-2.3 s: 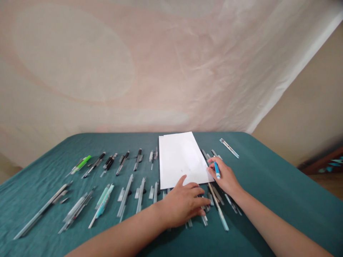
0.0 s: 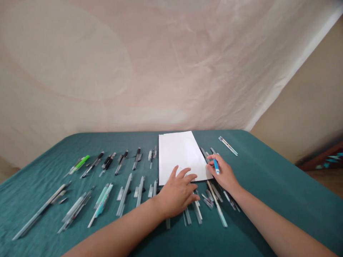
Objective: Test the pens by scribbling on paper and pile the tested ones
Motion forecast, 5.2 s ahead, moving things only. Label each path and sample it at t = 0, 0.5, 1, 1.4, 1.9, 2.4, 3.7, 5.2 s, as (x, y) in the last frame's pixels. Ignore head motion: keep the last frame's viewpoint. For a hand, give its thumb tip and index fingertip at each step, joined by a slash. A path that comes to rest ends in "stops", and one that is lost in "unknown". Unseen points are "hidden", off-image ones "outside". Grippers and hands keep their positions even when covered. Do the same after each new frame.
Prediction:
blue and white pen: (217, 166) (214, 168) (215, 167) (213, 169) (211, 170) (211, 170) (209, 170) (209, 168)
left hand: (200, 198)/(198, 190) (201, 201)/(200, 183) stops
right hand: (210, 167)/(209, 160) (210, 165)/(207, 158) (202, 167)/(199, 167) (202, 170)/(200, 170) (201, 172)/(201, 175) stops

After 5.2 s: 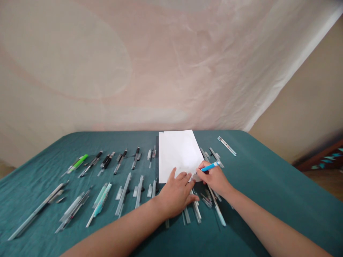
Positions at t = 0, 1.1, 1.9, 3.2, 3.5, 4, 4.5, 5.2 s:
blue and white pen: (208, 168) (208, 168) (209, 168) (215, 169) (219, 167) (220, 165) (208, 185) (204, 185)
left hand: (200, 199)/(197, 183) (200, 199)/(197, 183) (200, 199)/(197, 183) (199, 198)/(197, 183) (199, 196)/(200, 191) (194, 189)/(197, 185) (214, 211)/(218, 191) (206, 198)/(210, 189)
right hand: (199, 171)/(200, 174) (199, 170)/(200, 173) (200, 171)/(201, 174) (207, 166)/(206, 162) (209, 162)/(210, 158) (210, 162)/(210, 156) (198, 177)/(195, 173) (200, 176)/(195, 167)

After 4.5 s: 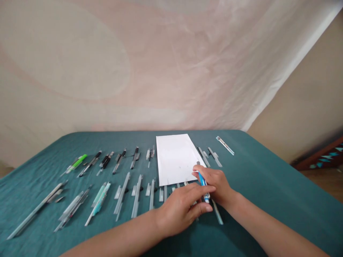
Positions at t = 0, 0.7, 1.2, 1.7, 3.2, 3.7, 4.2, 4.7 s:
blue and white pen: (203, 183) (201, 182) (223, 137) (226, 145) stops
translucent pen barrel: (214, 156) (214, 156) (214, 156) (214, 156) (216, 153) (209, 153) (189, 168) (190, 168)
thin ink refill: hidden hidden hidden hidden hidden hidden (176, 166) (171, 159)
left hand: (210, 209)/(215, 189) (203, 196)/(207, 188) (170, 157)/(172, 152) (158, 159)/(159, 160) (159, 161)/(159, 162) (179, 169)/(180, 166) (185, 169)/(183, 170) (174, 158)/(174, 162)
right hand: (196, 176)/(193, 172) (198, 175)/(193, 166) (226, 148)/(227, 145) (231, 147)/(233, 150) (219, 155)/(220, 157) (207, 159)/(209, 164) (188, 170)/(189, 176) (187, 169)/(185, 175)

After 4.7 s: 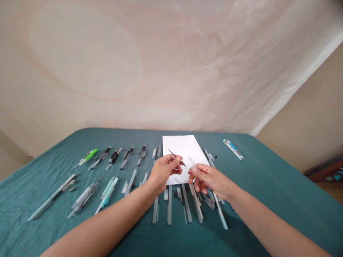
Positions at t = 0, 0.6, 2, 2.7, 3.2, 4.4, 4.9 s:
translucent pen barrel: (197, 168) (201, 170) (204, 165) (202, 174) (184, 168) (172, 156) (162, 149)
thin ink refill: (177, 158) (170, 150) (188, 212) (191, 206) (196, 181) (186, 169) (181, 157)
small black end cap: (217, 157) (217, 157) (217, 157) (217, 157) (217, 157) (214, 157) (198, 161)
left hand: (181, 157)/(180, 161) (171, 148)/(171, 151) (205, 188)/(200, 198) (203, 187)/(203, 195) (189, 168)/(191, 170) (180, 160)/(183, 161) (171, 151)/(173, 150)
right hand: (193, 169)/(191, 175) (197, 167)/(195, 175) (203, 157)/(200, 161) (207, 156)/(204, 158) (223, 151)/(223, 151) (215, 156)/(212, 155) (200, 166)/(199, 162)

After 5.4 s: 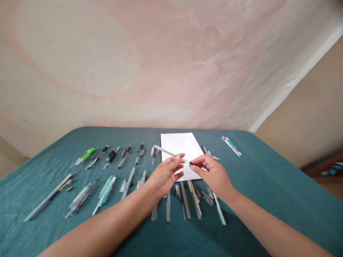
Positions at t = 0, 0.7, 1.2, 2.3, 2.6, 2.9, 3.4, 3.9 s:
translucent pen barrel: (170, 153) (172, 159) (173, 160) (173, 158) stops
left hand: (180, 157)/(183, 156) (185, 161)/(187, 160) (187, 164)/(188, 164) (187, 164)/(188, 168) (187, 164)/(188, 169) (187, 165)/(189, 169) (181, 157)/(182, 158) (182, 158)/(182, 157)
right hand: (193, 167)/(193, 165) (193, 167)/(192, 167) (193, 167)/(194, 177) (193, 168)/(191, 175) (193, 168)/(191, 174) (193, 167)/(191, 174) (194, 167)/(194, 171) (195, 166)/(195, 170)

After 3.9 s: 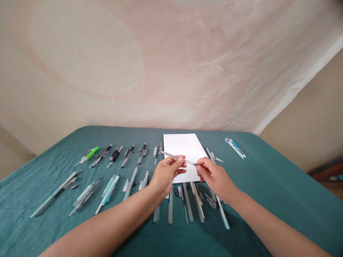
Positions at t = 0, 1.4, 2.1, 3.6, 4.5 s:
translucent pen barrel: (179, 158) (189, 165) (215, 160) (220, 168) (220, 168)
small black end cap: (197, 164) hidden (231, 161) stops
left hand: (185, 159)/(185, 158) (191, 166)/(192, 167) (201, 197)/(200, 180) (200, 195)/(197, 182) (199, 194)/(197, 182)
right hand: (198, 167)/(199, 171) (194, 175)/(191, 160) (206, 160)/(203, 159) (210, 170)/(211, 172) (210, 171)/(211, 174)

